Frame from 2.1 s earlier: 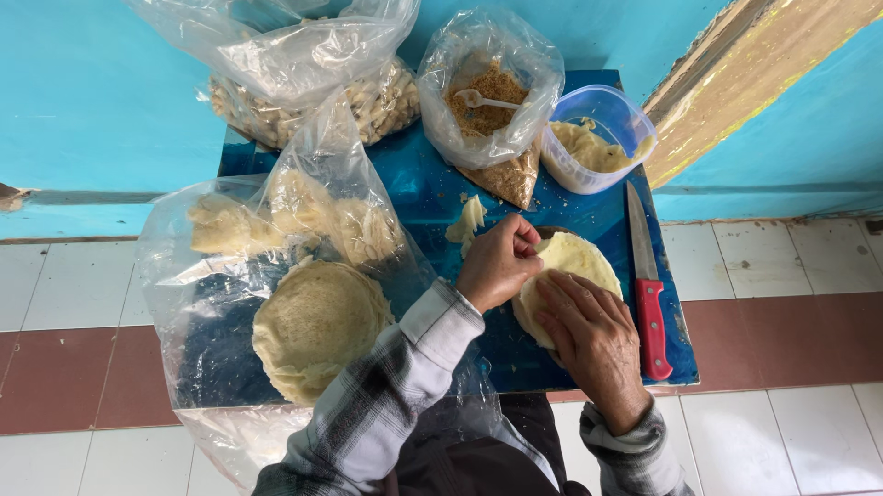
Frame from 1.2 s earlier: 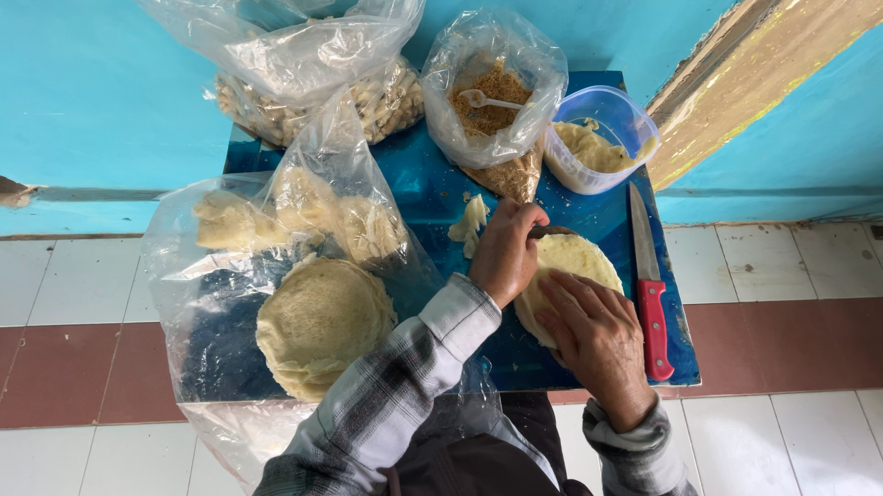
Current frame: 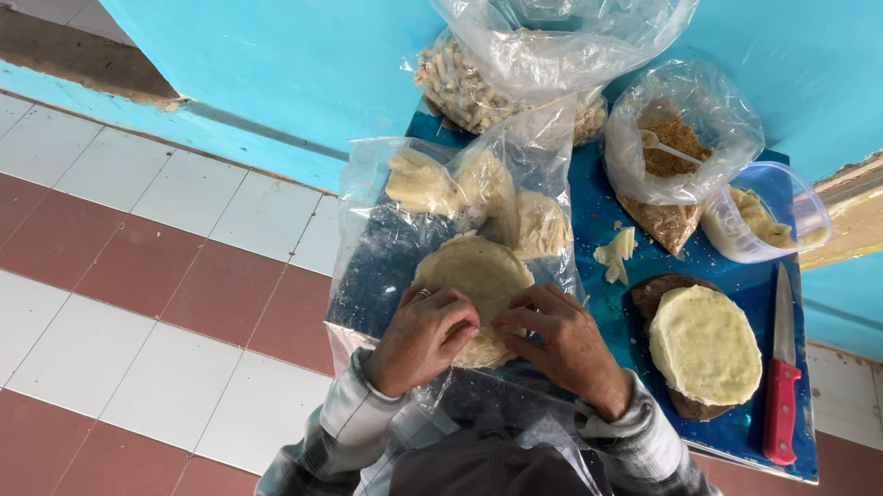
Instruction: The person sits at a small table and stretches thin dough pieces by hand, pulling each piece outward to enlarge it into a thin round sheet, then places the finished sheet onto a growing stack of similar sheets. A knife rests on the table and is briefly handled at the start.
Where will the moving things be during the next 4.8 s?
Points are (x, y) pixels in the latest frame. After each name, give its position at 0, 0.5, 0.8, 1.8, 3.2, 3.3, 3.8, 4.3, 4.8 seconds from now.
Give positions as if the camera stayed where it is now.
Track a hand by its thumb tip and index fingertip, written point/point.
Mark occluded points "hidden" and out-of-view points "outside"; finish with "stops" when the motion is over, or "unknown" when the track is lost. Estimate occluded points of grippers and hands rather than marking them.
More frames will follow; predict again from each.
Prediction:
thin round dough sheet: (473, 287) (472, 287) (476, 288) (480, 287) (473, 273) (478, 272) (484, 246) (497, 206) (695, 311)
left hand: (475, 330)/(472, 325) (470, 330)/(466, 320) (459, 336)/(456, 332) (475, 331)/(467, 327) (459, 284)/(453, 277) (465, 273)/(460, 268) (475, 221)/(465, 212) (490, 170)/(476, 164) (671, 281)/(656, 268)
right hand: (501, 339)/(499, 322) (499, 338)/(503, 329) (506, 352)/(506, 338) (499, 366)/(478, 336) (490, 299)/(495, 279) (494, 292)/(500, 275) (513, 233)/(521, 223) (526, 184)/(534, 178) (744, 289)/(746, 284)

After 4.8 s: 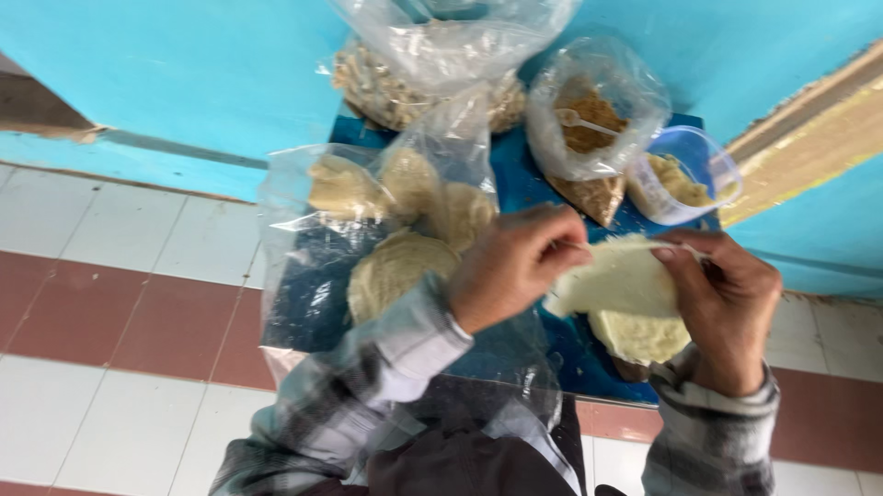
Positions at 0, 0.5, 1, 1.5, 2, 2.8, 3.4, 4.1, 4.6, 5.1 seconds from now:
thin round dough sheet: (618, 280) (642, 314) (638, 312) (644, 309) (645, 308) (647, 310) (644, 310) (634, 309) stops
left hand: (590, 255)/(576, 244) (621, 273)/(610, 266) (602, 296)/(608, 261) (609, 321)/(609, 304) (624, 351)/(630, 309) (625, 354)/(631, 309) (623, 353)/(630, 310) (444, 339)/(438, 324) (421, 315)/(411, 310) (391, 270)/(383, 268)
right hand: (665, 251)/(666, 246) (665, 277)/(672, 269) (653, 271)/(663, 264) (657, 266)/(663, 259) (648, 270)/(660, 258) (639, 268)/(624, 259) (618, 262)/(617, 251) (494, 332)/(488, 312) (446, 306)/(443, 294) (406, 243)/(406, 234)

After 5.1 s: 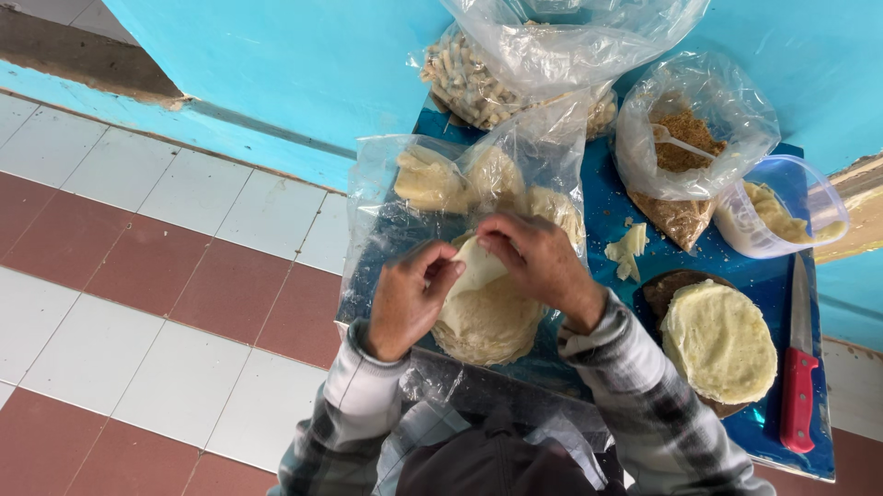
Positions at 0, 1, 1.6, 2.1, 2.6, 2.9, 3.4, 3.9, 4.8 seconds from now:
thin round dough sheet: (479, 267) (744, 350) (724, 346) (726, 342) stops
thin round dough sheet: hidden (486, 289) (486, 289) (486, 289) (486, 289) (482, 285) (485, 282) (482, 277) (489, 265)
left hand: (462, 266)/(455, 263) (725, 324)/(717, 312) (687, 324)/(706, 283) (672, 327)/(701, 304) (498, 349)/(498, 330) (501, 334)/(492, 328) (499, 321)/(492, 313) (471, 286)/(459, 288) (480, 258)/(474, 250)
right hand: (483, 241)/(484, 233) (798, 333)/(798, 322) (760, 315)/(764, 306) (747, 366)/(761, 345) (540, 343)/(535, 321) (529, 322)/(527, 312) (514, 323)/(514, 292) (489, 262)/(490, 252) (500, 303)/(526, 291)

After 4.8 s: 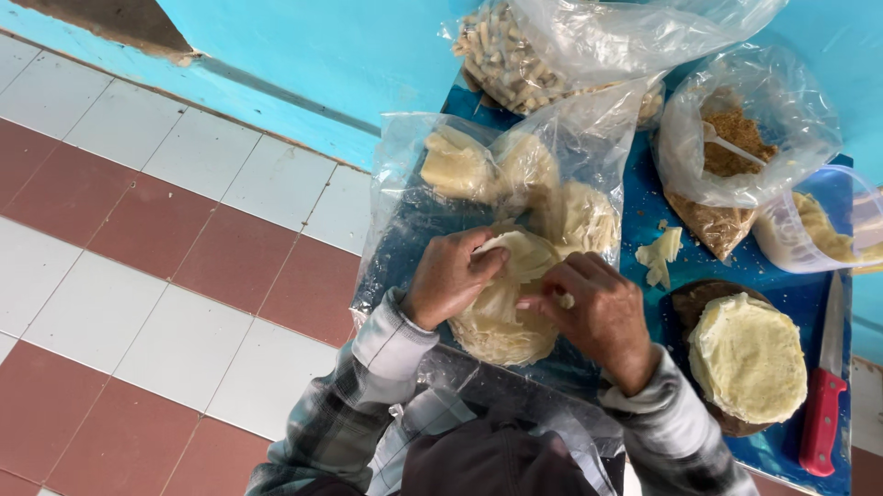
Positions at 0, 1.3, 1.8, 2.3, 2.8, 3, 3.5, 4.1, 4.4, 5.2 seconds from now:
thin round dough sheet: (516, 262) (487, 265) (484, 275) (521, 237) (622, 242) (677, 230) (816, 417) (748, 363) (737, 356) (753, 357)
left hand: (504, 252)/(498, 243) (469, 299)/(461, 288) (469, 305)/(458, 314) (462, 311)/(450, 322) (457, 318)/(441, 322) (454, 314)/(439, 314) (763, 402)/(773, 380) (734, 325)/(721, 320) (709, 315)/(712, 295) (701, 381)/(710, 347)
right hand: (522, 301)/(550, 291) (469, 309)/(468, 272) (478, 267)/(483, 257) (542, 200)/(551, 202) (679, 195)/(683, 205) (738, 186)/(742, 197) (868, 387)/(871, 387) (789, 339)/(788, 330) (768, 326)/(775, 320) (792, 333)/(807, 322)

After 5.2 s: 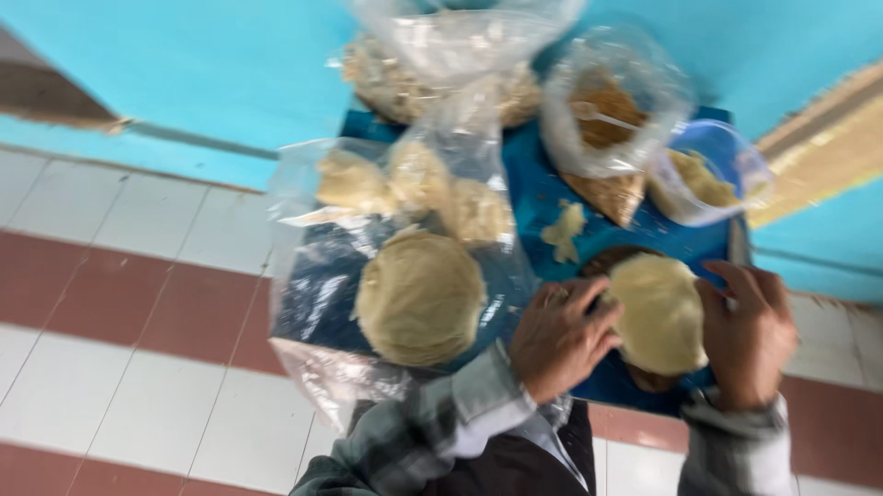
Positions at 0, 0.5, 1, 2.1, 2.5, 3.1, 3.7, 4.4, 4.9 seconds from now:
thin round dough sheet: (419, 295) (419, 295) (416, 284) (453, 275) (564, 274) (662, 341) (648, 314) (657, 303) (657, 308)
left hand: (615, 344)/(615, 309) (382, 323)/(370, 306) (376, 313)/(370, 305) (412, 273)/(423, 227) (533, 282)/(548, 220) (621, 307)/(632, 294) (628, 283)/(620, 273) (600, 303)/(602, 271) (598, 321)/(584, 318)
right hand: (696, 282)/(705, 269) (424, 343)/(418, 322) (420, 323)/(421, 314) (471, 286)/(468, 273) (596, 279)/(592, 268) (722, 339)/(718, 326) (689, 310)/(698, 311) (627, 336)/(633, 321) (624, 327)/(612, 301)

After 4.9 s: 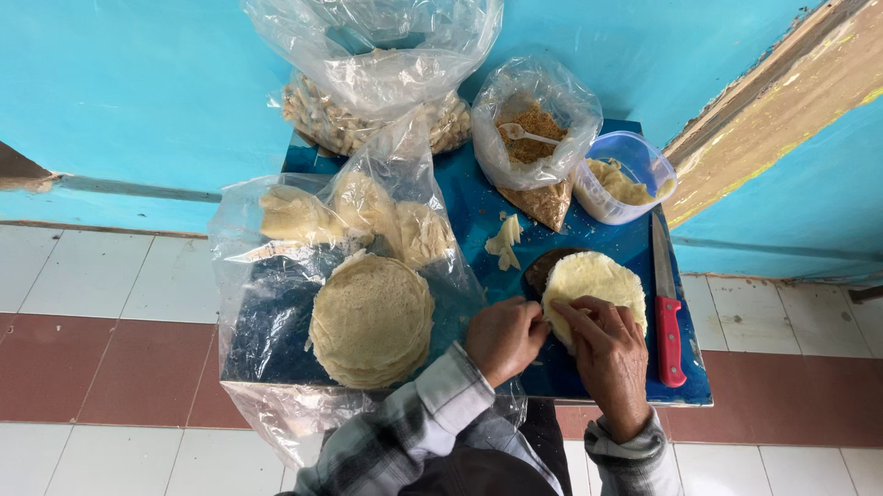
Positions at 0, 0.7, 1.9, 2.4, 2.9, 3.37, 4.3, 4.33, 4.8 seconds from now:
thin round dough sheet: (371, 316) (371, 316) (375, 309) (375, 305) (364, 304) (393, 304) (396, 288) (397, 287) (400, 303)
left hand: (549, 322)/(536, 321) (500, 258)/(492, 222) (324, 324)/(319, 308) (354, 330)/(341, 326) (375, 331)/(369, 319) (370, 327)/(368, 288) (354, 324)/(352, 313) (357, 325)/(354, 313) (386, 280)/(373, 268)
right hand: (572, 324)/(557, 301) (574, 319)/(570, 302) (347, 314)/(351, 305) (381, 308)/(384, 303) (385, 293)/(390, 284) (422, 276)/(423, 271) (445, 265)/(445, 260) (443, 266)/(443, 261) (418, 287)/(422, 279)

